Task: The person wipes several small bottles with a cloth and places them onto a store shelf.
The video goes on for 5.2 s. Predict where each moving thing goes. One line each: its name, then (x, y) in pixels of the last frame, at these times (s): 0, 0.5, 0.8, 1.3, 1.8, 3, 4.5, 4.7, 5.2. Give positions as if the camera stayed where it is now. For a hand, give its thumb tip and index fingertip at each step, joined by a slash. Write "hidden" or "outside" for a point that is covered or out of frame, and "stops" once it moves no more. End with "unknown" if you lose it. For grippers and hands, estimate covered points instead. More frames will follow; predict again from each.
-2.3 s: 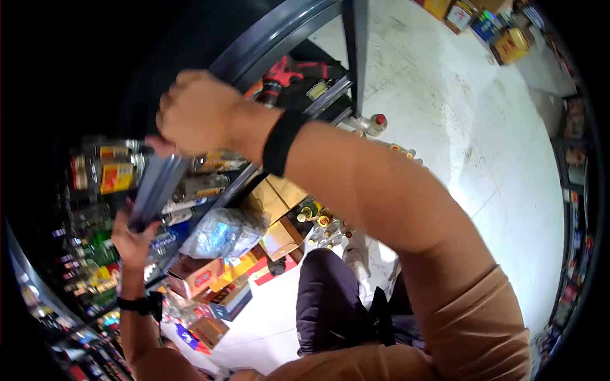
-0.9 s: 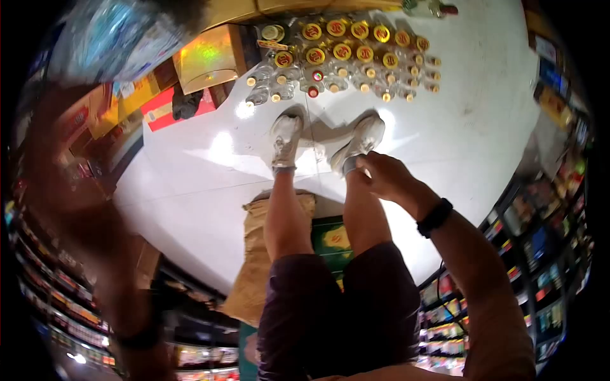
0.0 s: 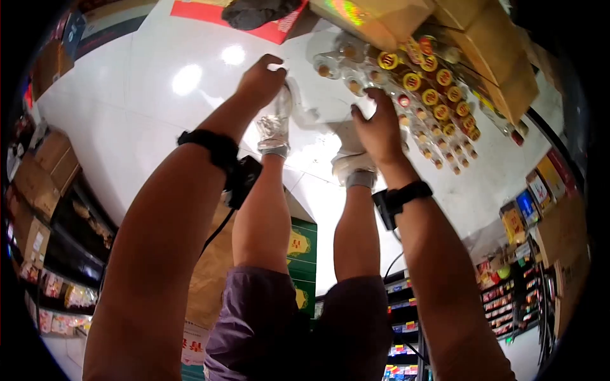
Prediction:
small clear gold-capped bottle: (329, 66) (326, 67) (330, 70) (295, 74) hidden hidden hidden hidden hidden
left hand: (283, 69)/(280, 63) (314, 48)/(312, 55) (323, 50)/(326, 55) (294, 63)/(300, 50) (212, 379)/(154, 7) unknown
right hand: (354, 104)/(367, 88) (345, 61)/(348, 38) (343, 58)/(343, 38) (346, 69)/(348, 48) (548, 320)/(575, 240) unknown

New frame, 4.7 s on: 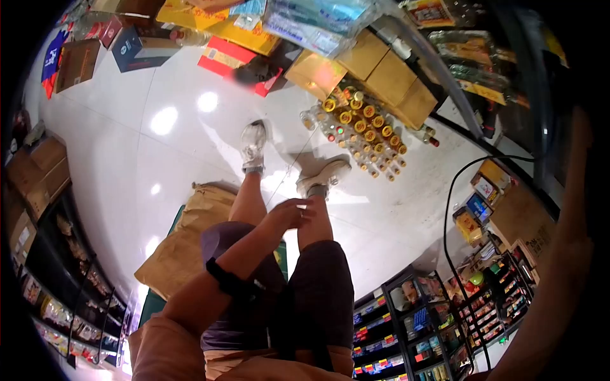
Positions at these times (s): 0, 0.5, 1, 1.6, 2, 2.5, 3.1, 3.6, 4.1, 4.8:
small clear gold-capped bottle: (308, 120) (308, 120) (308, 120) (304, 126) (304, 126) (284, 145) (464, 21) hidden hidden hidden
small clear gold-capped bottle: (320, 113) (320, 113) (320, 113) (322, 119) (324, 125) (327, 133) hidden hidden hidden hidden
left hand: (299, 205)/(311, 201) (285, 146)/(288, 122) (312, 131)/(319, 105) (308, 130)/(311, 117) (309, 129)/(310, 116) (281, 131)/(283, 132) (500, 62)/outside unknown

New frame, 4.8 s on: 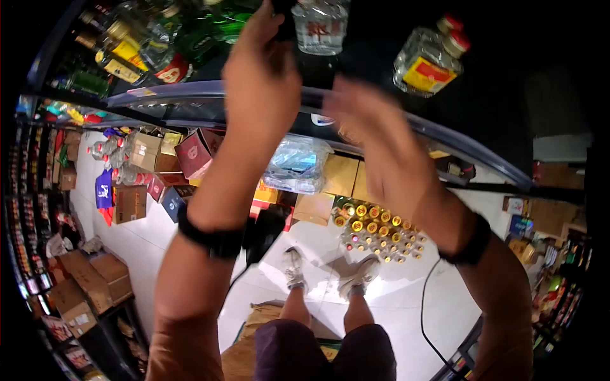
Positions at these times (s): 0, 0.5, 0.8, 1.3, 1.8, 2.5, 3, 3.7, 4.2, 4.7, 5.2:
small clear gold-capped bottle: (361, 245) (361, 245) (361, 245) (360, 244) (359, 243) (365, 256) (373, 276) (269, 82) (323, 38) (325, 39) (326, 23)
small clear gold-capped bottle: (367, 237) (367, 237) (367, 237) (367, 237) (365, 237) (389, 248) (419, 262) (454, 126) (416, 83) (383, 64) (357, 63)
left hand: (291, 51)/(269, 6) (342, 268)/(343, 261) (350, 272)/(347, 262) (360, 250)/(365, 242) (365, 247)/(366, 243) (367, 255)/(376, 253) (367, 283)/(377, 267) (259, 123)/(279, 54) (307, 42)/(345, 20) (315, 41)/(339, 13) (308, 21)/(323, 4)
right hand: (359, 150)/(331, 107) (363, 301)/(361, 296) (373, 254)/(376, 249) (369, 237)/(370, 232) (369, 241)/(369, 232) (386, 249)/(391, 240) (423, 269)/(428, 252) (460, 140)/(464, 101) (422, 93)/(428, 73) (382, 70)/(397, 54) (354, 64)/(367, 57)

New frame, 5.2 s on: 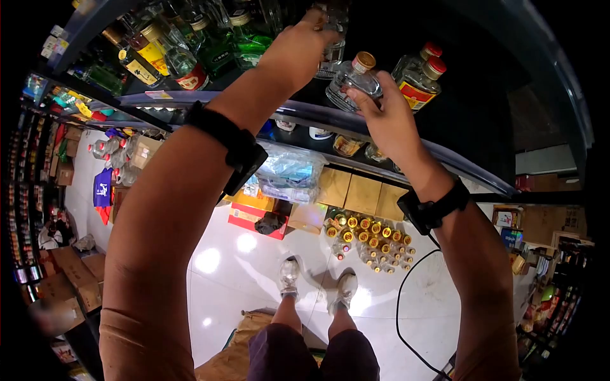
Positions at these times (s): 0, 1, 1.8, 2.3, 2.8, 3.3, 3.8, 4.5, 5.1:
small clear gold-capped bottle: (353, 86) (312, 69) stops
small clear gold-capped bottle: hidden hidden hidden hidden (369, 259) (369, 259) (369, 260) (349, 269) (309, 294)
small clear gold-capped bottle: hidden hidden hidden hidden (377, 266) (377, 266) (374, 265) (394, 274) (420, 109)
left hand: (315, 48)/(328, 35) (282, 15)/(305, 17) (287, 10)/(320, 18) (266, 57)/(268, 41) (343, 276)/(343, 273) (365, 267)/(364, 253) (370, 262)/(371, 252) (347, 266)/(351, 261) (306, 291)/(312, 279)
right hand: (350, 87)/(361, 81) (340, 44)/(358, 29) (348, 27)/(321, 29) (383, 167)/(387, 135) (374, 299)/(372, 298) (376, 275)/(381, 265) (375, 266)/(375, 262) (403, 269)/(398, 264) (416, 120)/(435, 84)

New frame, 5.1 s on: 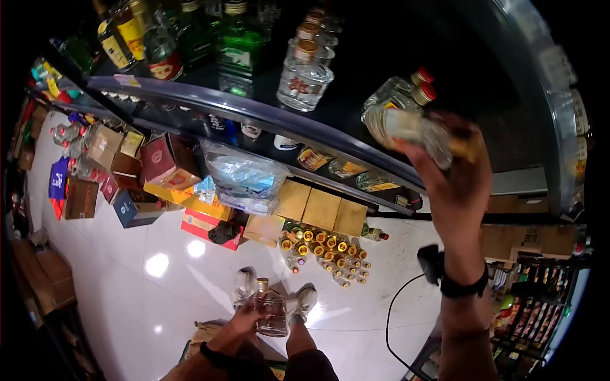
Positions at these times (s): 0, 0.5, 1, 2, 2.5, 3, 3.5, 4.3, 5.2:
small clear gold-capped bottle: (271, 311) (247, 312) (257, 308) (374, 98) (360, 99) hidden hidden hidden hidden
small clear gold-capped bottle: (417, 134) (348, 77) (354, 60) stops
small clear gold-capped bottle: (344, 282) (344, 282) (344, 282) (344, 282) (344, 282) (344, 282) (344, 282) (338, 288) (308, 288)
left hand: (268, 308)/(273, 295) (245, 313)/(253, 298) (256, 307)/(261, 293) (380, 107)/(380, 80) (354, 84)/(370, 61) (330, 272)/(337, 263) (339, 287)/(342, 279) (338, 295)/(339, 282) (312, 277)/(314, 282)
right hand: (411, 144)/(436, 112) (342, 74)/(352, 44) (394, 108)/(404, 80) (383, 296)/(388, 287) (378, 299)/(383, 288) (341, 326)/(343, 321) (347, 289)/(354, 279) (341, 291)/(344, 284) (344, 285)/(349, 281)

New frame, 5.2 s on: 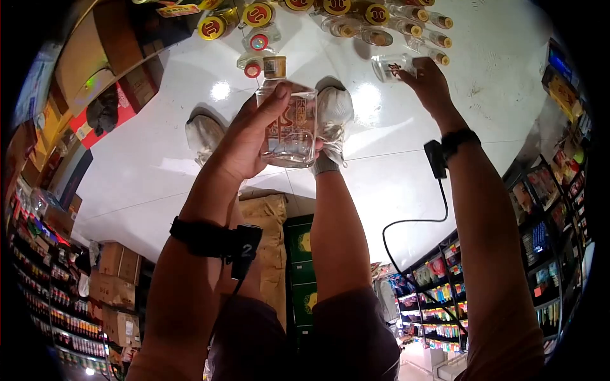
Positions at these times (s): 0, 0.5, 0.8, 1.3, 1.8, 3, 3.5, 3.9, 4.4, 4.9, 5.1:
small clear gold-capped bottle: (287, 119) (184, 344) hidden hidden hidden hidden hidden hidden hidden hidden hidden
small clear gold-capped bottle: (394, 68) (522, 293) hidden hidden hidden hidden hidden hidden hidden hidden hidden
left hand: (276, 82)/(302, 90) outside/(222, 309) unknown
right hand: (402, 71)/(411, 61) (564, 288)/(544, 197) unknown

